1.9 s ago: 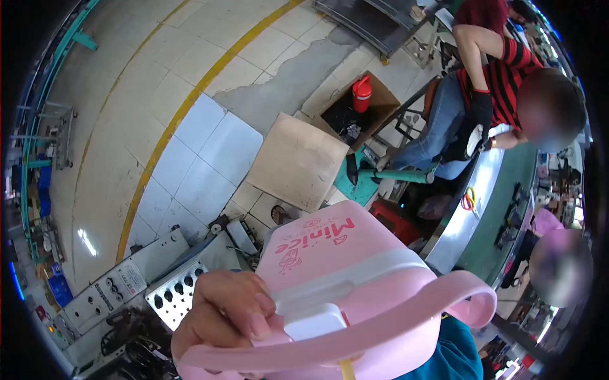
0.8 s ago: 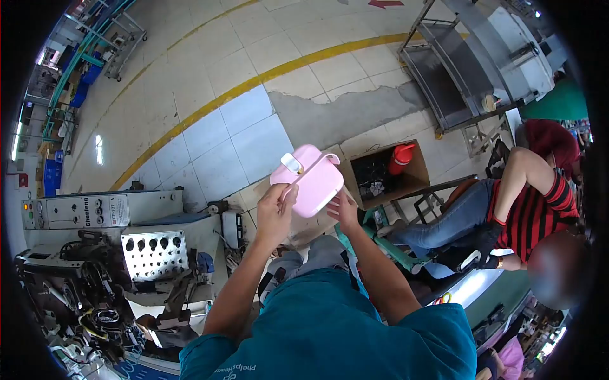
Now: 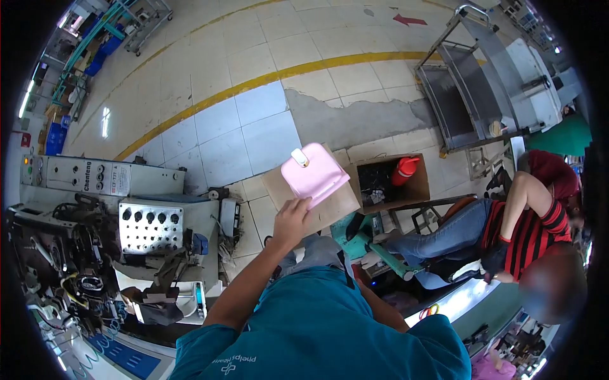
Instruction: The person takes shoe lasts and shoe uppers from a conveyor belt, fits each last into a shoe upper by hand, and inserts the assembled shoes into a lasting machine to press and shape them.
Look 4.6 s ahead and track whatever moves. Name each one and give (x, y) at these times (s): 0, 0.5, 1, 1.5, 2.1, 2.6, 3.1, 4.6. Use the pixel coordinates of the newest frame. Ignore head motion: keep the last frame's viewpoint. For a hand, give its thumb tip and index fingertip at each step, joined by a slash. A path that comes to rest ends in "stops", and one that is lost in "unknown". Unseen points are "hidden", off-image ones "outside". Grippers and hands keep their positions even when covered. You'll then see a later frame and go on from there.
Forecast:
left hand: (310, 211)/(309, 199) (263, 273)/(258, 266) (248, 315)/(265, 313) (265, 315)/(265, 311) (239, 356)/(240, 352) (276, 373)/(282, 371) outside/(281, 379) outside
right hand: (349, 272)/(349, 268) (331, 263)/(332, 260) (289, 254)/(299, 255) (269, 267)/(275, 260) (215, 374)/(209, 371) outside outside outside

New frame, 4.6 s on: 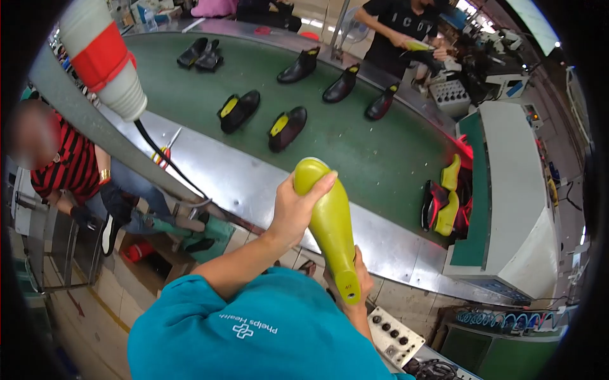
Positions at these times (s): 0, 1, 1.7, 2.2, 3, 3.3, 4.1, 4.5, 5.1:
yellow shoe last: (328, 223) (272, 275) (312, 235) (357, 239) (364, 248) (370, 244) (395, 250) stops
black leather boot upper: (433, 204) (433, 204) (433, 204) (433, 204) (433, 204) (433, 204) (389, 226) (334, 259) (344, 260)
left hand: (332, 183)/(329, 180) (236, 282)/(263, 246) (306, 184)/(310, 180) (366, 203)/(360, 204) (374, 224)/(364, 224) (378, 223)/(369, 219) (446, 206)/(447, 200) (372, 221)/(373, 227) (381, 248)/(377, 247)
right hand: (334, 266)/(355, 246) (326, 264)/(319, 271) (353, 271)/(338, 257) (345, 273)/(366, 262) (363, 282)/(370, 274) (424, 227)/(435, 224) (388, 282)/(379, 274) (376, 297)/(369, 285) (368, 284)/(360, 274)

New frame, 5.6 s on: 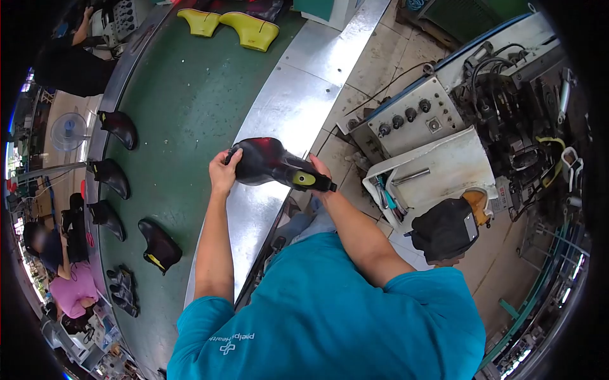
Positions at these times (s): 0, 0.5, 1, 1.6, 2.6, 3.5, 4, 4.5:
yellow shoe last: (285, 169) (288, 167) (277, 165) (315, 228) (467, 332) (518, 320) (544, 256) (550, 214)
black leather boot upper: (274, 163) (273, 161) (271, 157) (296, 158) (405, 213) (459, 233) (502, 184) (508, 165)
left hand: (240, 152)/(237, 156) (241, 143)/(238, 154) (225, 140)/(232, 143) (264, 120)/(273, 121) (486, 211)/(470, 195) (525, 238)/(517, 226) (532, 182)/(521, 195) (540, 161)/(525, 166)
right hand: (309, 153)/(300, 159) (310, 157)/(305, 160) (320, 140)/(309, 149) (325, 242)/(358, 188) (463, 258)/(464, 240) (493, 248)/(485, 237) (534, 209)/(523, 198) (535, 182)/(524, 171)

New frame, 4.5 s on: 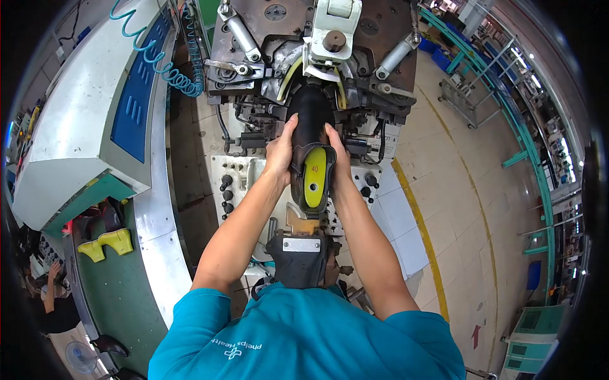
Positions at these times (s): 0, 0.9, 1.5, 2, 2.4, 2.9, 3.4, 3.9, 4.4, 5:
yellow shoe last: (313, 161) (310, 169) (307, 170) (306, 175) (307, 174) (308, 171) (307, 170) (303, 171) (306, 169) (307, 168)
black leather boot upper: (311, 141) (309, 145) stops
left hand: (293, 115)/(305, 130) (286, 135)/(301, 144) (295, 129)/(311, 138) (293, 131)/(305, 138) (292, 129)/(306, 136) (284, 129)/(300, 134) (259, 229)/(271, 240) (231, 289)/(244, 295) (231, 309)/(240, 319) (236, 317)/(243, 325)
right hand: (327, 125)/(315, 132) (331, 141)/(318, 146) (328, 139)/(310, 145) (330, 138)/(312, 145) (332, 136)/(311, 149) (333, 136)/(315, 149) (326, 156)/(317, 157) (316, 172)/(302, 167) stops

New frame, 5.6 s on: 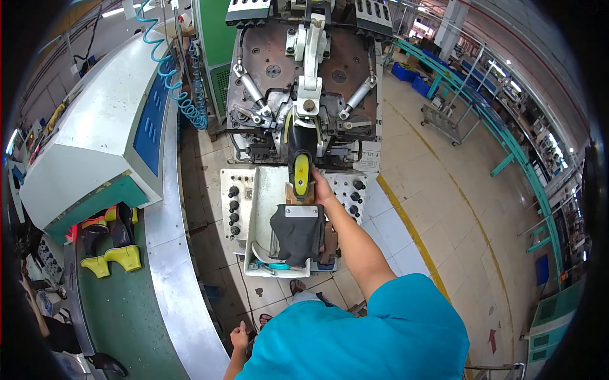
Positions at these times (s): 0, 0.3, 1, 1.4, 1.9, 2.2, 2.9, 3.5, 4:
yellow shoe last: (302, 164) (302, 165) (309, 173) (308, 158) (239, 238) (181, 350) (165, 364) (174, 368) outside
black leather boot upper: (302, 148) (302, 148) (307, 157) (308, 145) (244, 241) (183, 347) (166, 361) (176, 365) (191, 379)
left hand: (242, 320)/(247, 330) (244, 317)/(248, 327) (254, 319)/(261, 326) (257, 317)/(262, 323) (239, 330)/(212, 312) (201, 368)/(169, 370) (181, 373)/outside (190, 374)/outside outside
right hand: (312, 164)/(297, 166) (312, 164)/(298, 166) (318, 169)/(305, 171) (320, 156)/(309, 157) (256, 240)/(243, 247) (189, 345)/(199, 359) (182, 367)/(150, 360) (192, 368)/(165, 365) outside

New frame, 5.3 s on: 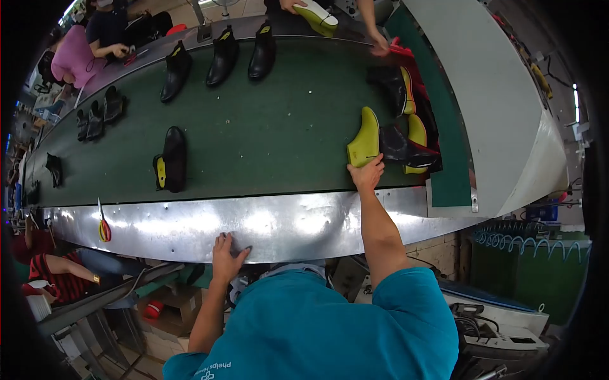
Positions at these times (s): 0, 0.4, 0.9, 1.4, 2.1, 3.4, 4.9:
yellow shoe last: (364, 140) (317, 184) (250, 239) (276, 256) (318, 237) hidden (317, 244)
black leather boot upper: (404, 147) (404, 147) (404, 147) (404, 147) (404, 147) (326, 258) (323, 236)
left hand: (246, 251)/(229, 234) (274, 205)/(267, 195) (195, 232)/(203, 221) (246, 245)/(251, 235) (321, 216)/(309, 203) (325, 217)/(327, 218) (335, 209)/(325, 208)
right hand: (350, 165)/(384, 155) (330, 220)/(320, 211) (247, 285)/(270, 266) (268, 293)/(289, 284) (321, 274)/(345, 253) (366, 286)/(352, 276) (338, 258)/(333, 254)

